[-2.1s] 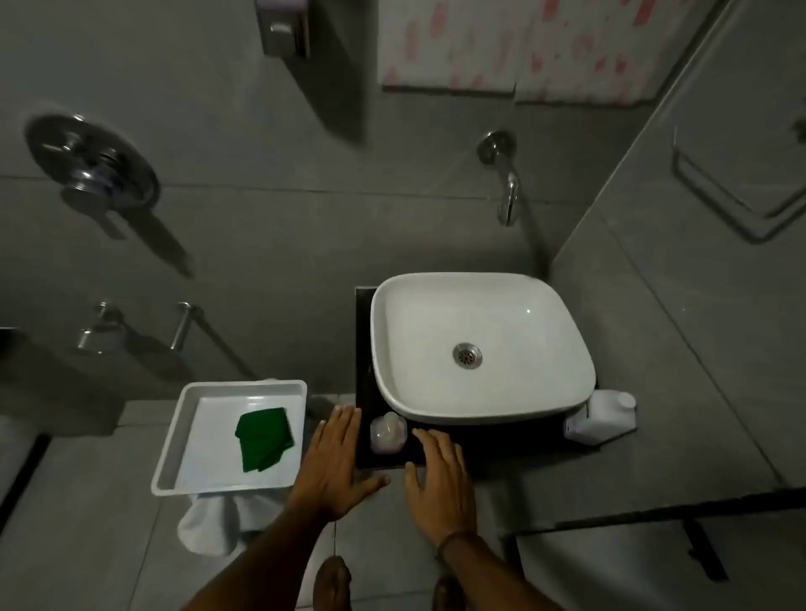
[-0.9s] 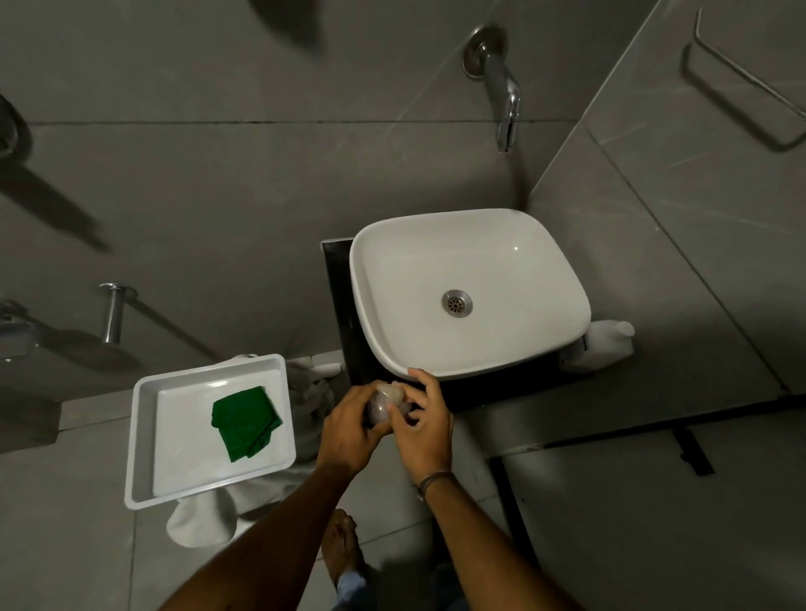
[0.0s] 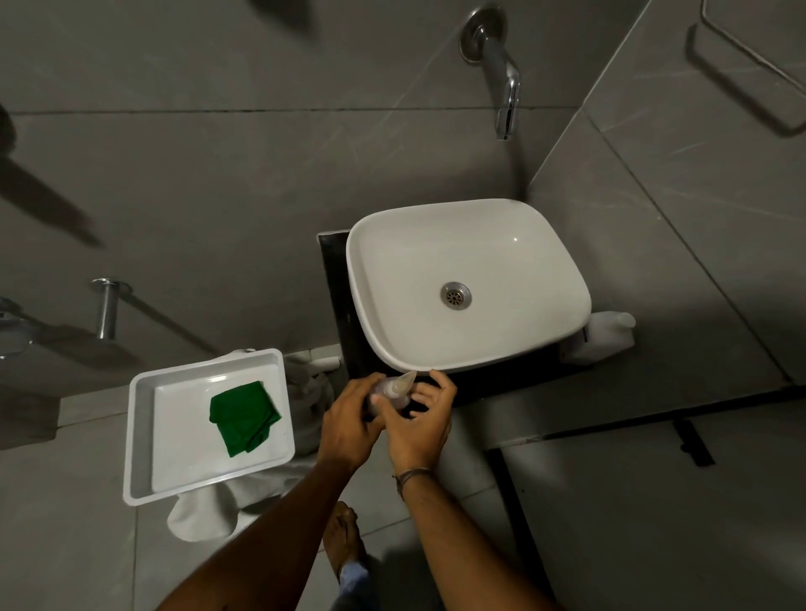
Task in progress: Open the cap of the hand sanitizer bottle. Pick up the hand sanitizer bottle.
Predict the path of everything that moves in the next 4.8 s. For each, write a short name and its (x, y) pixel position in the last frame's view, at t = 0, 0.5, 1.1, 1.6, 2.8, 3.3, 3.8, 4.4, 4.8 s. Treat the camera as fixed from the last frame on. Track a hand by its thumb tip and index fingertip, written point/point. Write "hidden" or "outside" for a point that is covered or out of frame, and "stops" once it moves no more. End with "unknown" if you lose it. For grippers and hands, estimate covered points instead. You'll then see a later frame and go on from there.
pump cap with dip tube: (402, 385) (498, 385) (453, 380) (451, 382) (429, 384) stops
white hand sanitizer bottle: (600, 338) (600, 338) (600, 338) (600, 338) (633, 343) (625, 335) (625, 325) (643, 323) (625, 320)
white screw cap: (626, 321) (626, 321) (626, 321) (626, 321) (636, 327) (620, 313) (653, 300) (666, 294) (663, 292)
left hand: (388, 409)/(383, 380) (398, 417)/(382, 379) (392, 414)/(382, 370) (450, 465)/(427, 414) (638, 365)/(608, 316) (620, 362)/(595, 296) (636, 356)/(614, 292) (653, 352)/(645, 291) (635, 355)/(616, 295)
right hand: (372, 399)/(424, 368) (489, 389)/(502, 382) (445, 379)/(449, 379) (456, 388)/(458, 392) (633, 373)/(647, 347) (613, 369)/(649, 334) (693, 295)/(690, 292) (652, 296)/(683, 292) (661, 301)/(671, 247)

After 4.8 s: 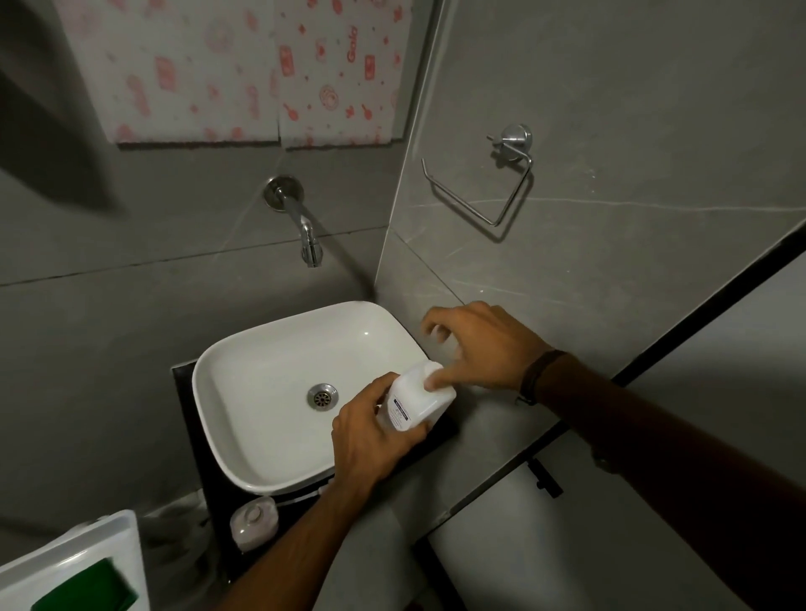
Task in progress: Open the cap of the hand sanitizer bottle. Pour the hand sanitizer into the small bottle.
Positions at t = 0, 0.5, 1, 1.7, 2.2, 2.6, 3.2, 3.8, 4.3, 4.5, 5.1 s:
small clear pinkish bottle: (254, 523) (254, 523) (254, 523) (254, 523) (254, 523) (254, 523) (254, 523) (230, 522) (40, 410) outside outside
white hand sanitizer bottle: (418, 398) (420, 397) (420, 393) (398, 418) (386, 467) (383, 467) (344, 482) (296, 474) (119, 287) (59, 248) (55, 227)
white screw cap: (435, 370) (440, 370) (441, 368) (455, 386) (396, 446) (392, 454) stops
left hand: (434, 425)/(408, 379) (433, 418)/(403, 375) (435, 415)/(407, 375) (409, 444)/(385, 405) (396, 498)/(371, 454) (393, 498)/(368, 453) (294, 517)/(248, 481) (247, 542)/(225, 503) (65, 426)/outside (7, 412)/outside (2, 391)/outside
right hand: (425, 381)/(428, 336) (436, 386)/(423, 356) (438, 388)/(421, 354) (445, 405)/(450, 379) (388, 446)/(404, 441) (408, 492)/(413, 440) (320, 513)/(346, 459) (270, 504)/(312, 436) (103, 353)/(100, 238) (75, 301)/(3, 188) (68, 260)/outside

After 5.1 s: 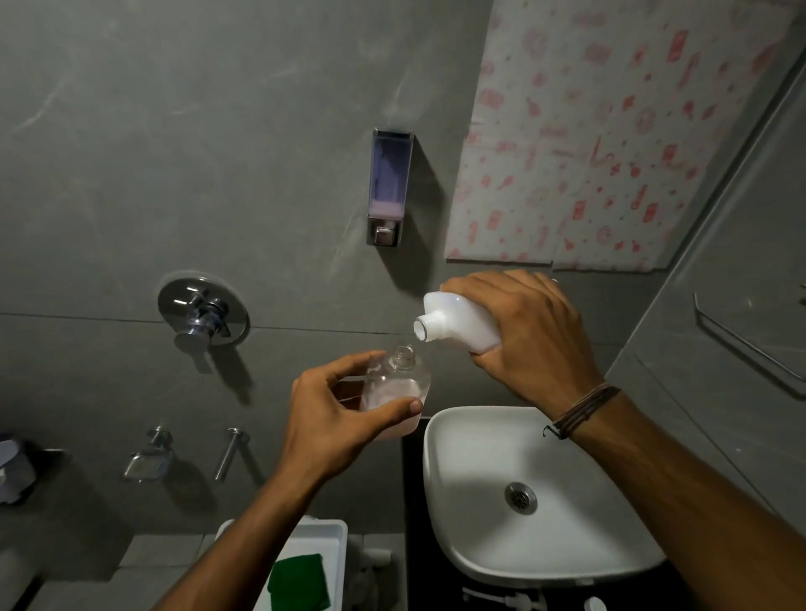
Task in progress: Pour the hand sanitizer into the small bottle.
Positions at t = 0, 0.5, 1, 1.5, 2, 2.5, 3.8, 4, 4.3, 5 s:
small clear pinkish bottle: (395, 393) (399, 391) (399, 387) (396, 387) (398, 387) (397, 384) (395, 382) (397, 381) (401, 381) (527, 566)
white hand sanitizer bottle: (469, 321) (471, 314) (475, 304) (481, 299) (487, 294) (488, 288) (490, 279) (492, 279) (478, 327) outside
left hand: (416, 408)/(390, 355) (423, 406)/(395, 355) (421, 401)/(392, 351) (418, 399)/(392, 349) (419, 402)/(392, 352) (414, 398)/(389, 348) (418, 390)/(390, 344) (418, 392)/(390, 345) (423, 399)/(398, 351) outside/(533, 554)
right hand: (464, 340)/(451, 289) (469, 328)/(452, 284) (468, 324)/(453, 274) (476, 317)/(462, 268) (479, 316)/(474, 261) (480, 311)/(475, 255) (482, 303)/(475, 252) (482, 302)/(472, 251) (469, 360)/(464, 294) outside

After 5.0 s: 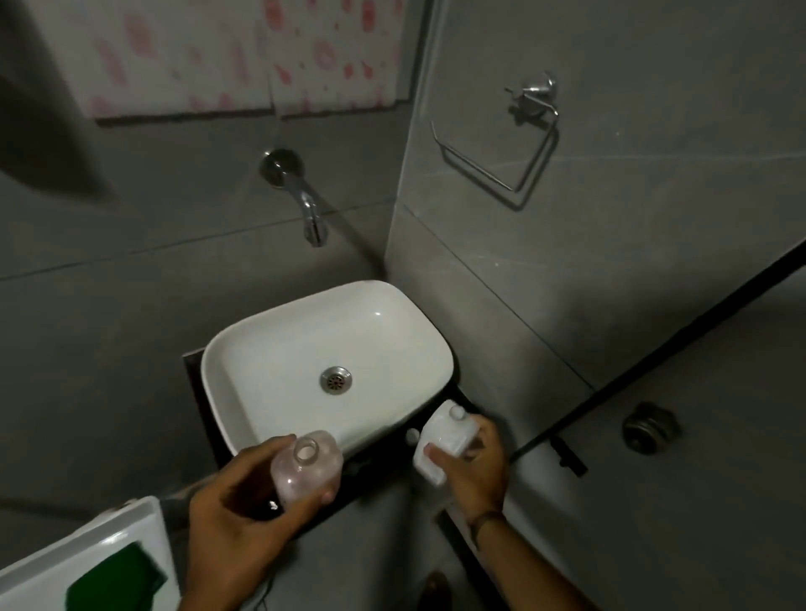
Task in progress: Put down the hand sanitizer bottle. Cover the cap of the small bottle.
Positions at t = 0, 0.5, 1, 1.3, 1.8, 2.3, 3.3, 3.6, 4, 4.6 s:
small clear pinkish bottle: (306, 471) (383, 468) (316, 506) (246, 533) (184, 544) (135, 521) (87, 536) (87, 536) (93, 540) (193, 556)
pump cap with dip tube: (348, 469) (348, 469) (348, 469) (350, 468) (353, 491) (140, 362) (89, 478) (87, 490) (61, 522) (206, 524)
white hand sanitizer bottle: (446, 441) (469, 388) stops
left hand: (331, 521)/(307, 459) (408, 504)/(373, 447) (348, 545)/(313, 486) (276, 568)/(241, 513) (215, 565)/(175, 513) (180, 526)/(120, 478) (135, 540)/(66, 491) (138, 540)/(73, 490) (141, 544)/(78, 489) (223, 576)/(184, 517)
right hand: (425, 453)/(458, 421) (452, 395)/(486, 381) (420, 457)/(431, 446) (346, 466)/(357, 474) (345, 483)/(349, 482) (109, 384)/(123, 340) (70, 543)/(60, 441) (48, 554)/(50, 432) (12, 581)/(35, 477) (230, 593)/(216, 512)

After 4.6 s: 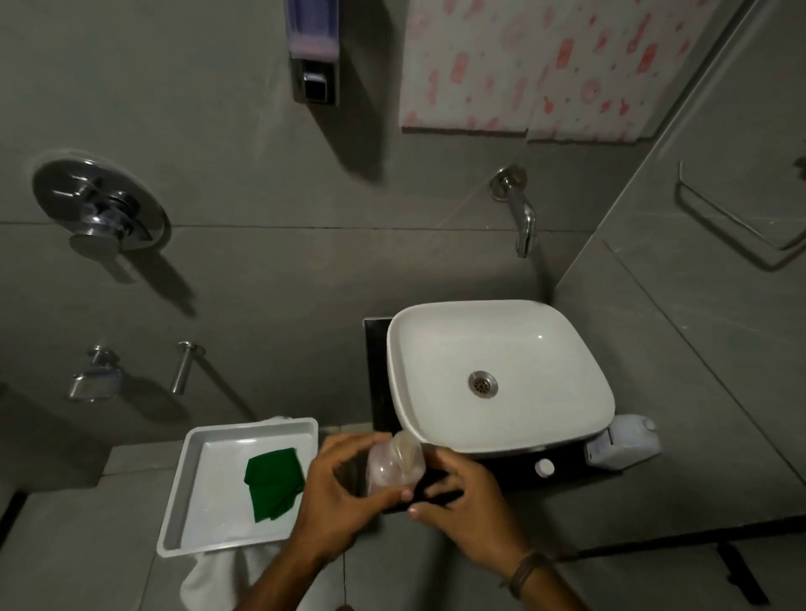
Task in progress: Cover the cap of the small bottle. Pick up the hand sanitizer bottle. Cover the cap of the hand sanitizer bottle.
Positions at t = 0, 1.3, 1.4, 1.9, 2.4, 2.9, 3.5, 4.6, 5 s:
pump cap with dip tube: (404, 450) (408, 475) stops
white hand sanitizer bottle: (622, 442) (622, 442) (622, 442) (630, 441) (665, 446) (586, 407) (546, 390) (509, 401) (308, 426)
white screw cap: (544, 467) (544, 467) (544, 467) (584, 449) (642, 422) (600, 359) (561, 345) (528, 364) (304, 409)
left hand: (414, 495)/(391, 437) (417, 532)/(383, 477) (445, 549)/(423, 511) (559, 484)/(557, 460) (656, 432)/(646, 412) (620, 374)/(611, 352) (568, 352)/(571, 333) (515, 424)/(510, 341) (312, 459)/(283, 390)
right hand: (407, 513)/(410, 445) (463, 527)/(475, 484) (505, 531)/(523, 495) (602, 448)/(644, 446) (644, 452)/(688, 441) (555, 427)/(607, 382) (508, 409)/(564, 364) (506, 427)/(539, 370) (309, 469)/(324, 398)

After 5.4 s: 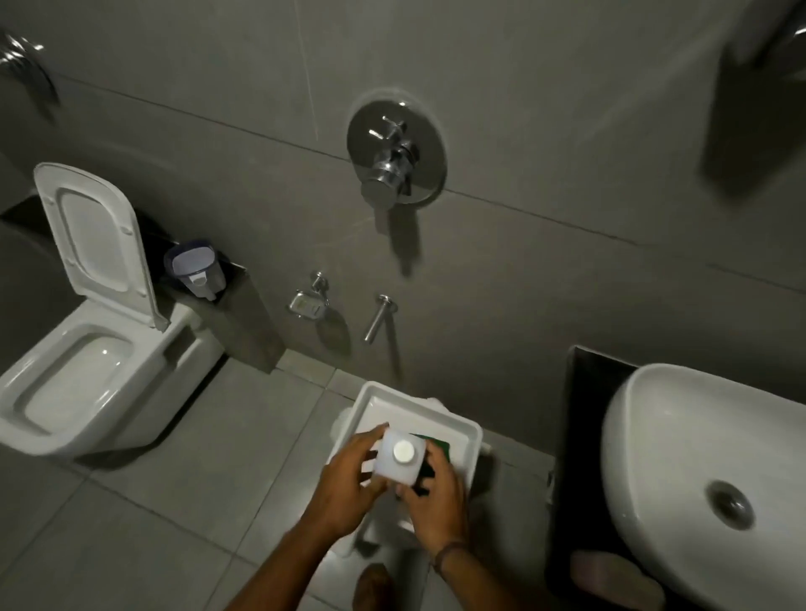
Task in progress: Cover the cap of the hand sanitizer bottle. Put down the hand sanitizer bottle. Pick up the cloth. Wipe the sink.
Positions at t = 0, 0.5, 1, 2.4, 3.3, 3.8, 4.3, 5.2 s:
white hand sanitizer bottle: (399, 459) (373, 454) stops
white screw cap: (403, 451) (370, 443) (369, 443) (369, 443) (369, 443) (369, 443) hidden hidden
green cloth: (435, 459) (435, 459) (418, 459) outside outside outside outside outside
left hand: (395, 475)/(388, 424) (358, 454)/(355, 426) (365, 506)/(377, 471) outside outside/(707, 605) outside/(709, 606) outside/(707, 605) outside/(708, 603)
right hand: (394, 482)/(415, 441) (361, 463)/(382, 439) (397, 485)/(420, 437) outside outside outside outside outside

